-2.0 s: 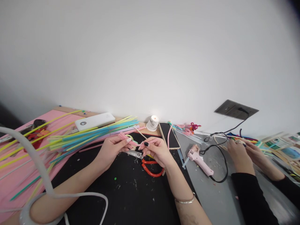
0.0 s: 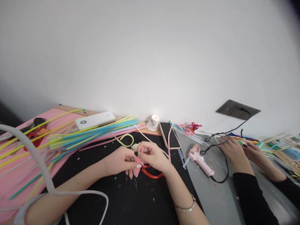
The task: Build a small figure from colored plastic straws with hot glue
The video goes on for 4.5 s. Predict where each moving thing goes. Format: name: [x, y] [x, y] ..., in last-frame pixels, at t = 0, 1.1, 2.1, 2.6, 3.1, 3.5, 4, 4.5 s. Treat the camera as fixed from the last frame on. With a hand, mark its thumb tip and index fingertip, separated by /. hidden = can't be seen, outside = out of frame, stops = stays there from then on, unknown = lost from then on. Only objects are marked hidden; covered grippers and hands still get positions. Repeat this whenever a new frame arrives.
pink pipe-cleaner figure: [135, 167] [140, 139] [139, 145] [138, 144] [139, 149] [134, 148] [135, 147] [136, 156]
left hand: [141, 164]/[140, 171] [132, 144]/[136, 140] [133, 146]/[136, 147] [132, 145]/[134, 147] [139, 151]/[141, 149] [138, 149]/[136, 153] [137, 144]/[137, 150] [141, 152]/[136, 149]
right hand: [137, 153]/[141, 155] [158, 133]/[159, 139] [145, 140]/[146, 142] [145, 139]/[147, 143] [143, 149]/[142, 142] [151, 147]/[150, 141] [141, 152]/[139, 154] [145, 152]/[139, 143]

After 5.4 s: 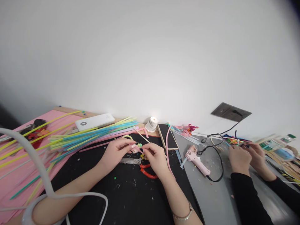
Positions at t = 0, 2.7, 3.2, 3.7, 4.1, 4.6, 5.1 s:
pink pipe-cleaner figure: [137, 148] [132, 140] stops
pink hot glue gun: [196, 159] [195, 141] [170, 146] [154, 152] stops
left hand: [135, 145]/[136, 144] [131, 140]/[131, 142] [128, 139]/[129, 145] [129, 141]/[129, 147] [129, 142]/[130, 148] [129, 141]/[130, 148] [127, 140]/[129, 144]
right hand: [144, 150]/[140, 151] [191, 147]/[190, 142] [164, 148]/[161, 149] [148, 158]/[146, 154] [146, 159]/[142, 152] [147, 159]/[143, 153] [147, 159]/[142, 150]

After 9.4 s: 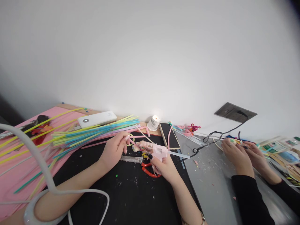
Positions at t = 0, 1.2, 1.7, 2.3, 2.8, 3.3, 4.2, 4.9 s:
pink pipe-cleaner figure: [132, 139] [130, 136] [130, 136] [128, 134] [128, 133] [131, 136] [139, 145] [142, 148]
pink hot glue gun: [155, 150] [156, 149] [156, 149] [161, 148] [189, 143] [187, 152] [191, 156] [191, 156]
left hand: [127, 137]/[129, 141] [126, 135]/[127, 140] [126, 135]/[127, 140] [123, 132]/[124, 137] [122, 130]/[123, 135] [125, 134]/[126, 140] [132, 141]/[133, 147] [136, 144]/[136, 151]
right hand: [150, 158]/[146, 150] [151, 157]/[146, 148] [151, 157]/[146, 148] [155, 154]/[152, 148] [187, 151]/[189, 146] [191, 152]/[192, 146] [148, 152]/[149, 155] [152, 150]/[155, 146]

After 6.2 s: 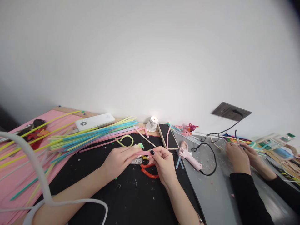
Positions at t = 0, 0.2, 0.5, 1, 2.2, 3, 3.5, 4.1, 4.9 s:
pink pipe-cleaner figure: [143, 153] [143, 153] [143, 153] [142, 156] [137, 145] stops
left hand: [137, 154]/[143, 152] [137, 153]/[143, 152] [137, 153]/[143, 152] [139, 156]/[142, 156] [131, 145]/[134, 146] stops
right hand: [152, 151]/[152, 153] [152, 151]/[152, 152] [148, 156]/[149, 152] [148, 157]/[144, 157] [165, 136]/[171, 132] [167, 138]/[172, 132] [166, 139]/[172, 131] [171, 155]/[172, 140] [173, 149]/[173, 139]

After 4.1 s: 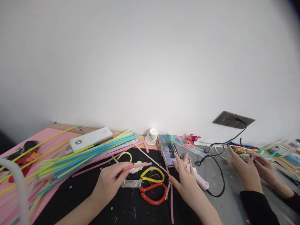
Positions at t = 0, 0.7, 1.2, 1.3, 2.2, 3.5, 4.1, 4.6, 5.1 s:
pink pipe-cleaner figure: [136, 166] [137, 166] [136, 165] [136, 165] [136, 166] [137, 167] [139, 169] [140, 172] [137, 166]
left hand: [129, 167]/[133, 167] [129, 168]/[132, 167] [129, 167]/[133, 167] [129, 167]/[133, 168] [130, 168]/[134, 168] [131, 168]/[134, 168] [132, 170]/[136, 170] [134, 172]/[137, 173] [131, 167]/[134, 169]
right hand: [173, 173]/[173, 154] [176, 166]/[174, 153] [168, 156]/[172, 144] [169, 157]/[173, 146] [171, 160]/[175, 148] [171, 162]/[174, 148] [147, 172]/[145, 163] [151, 172]/[149, 171] unknown

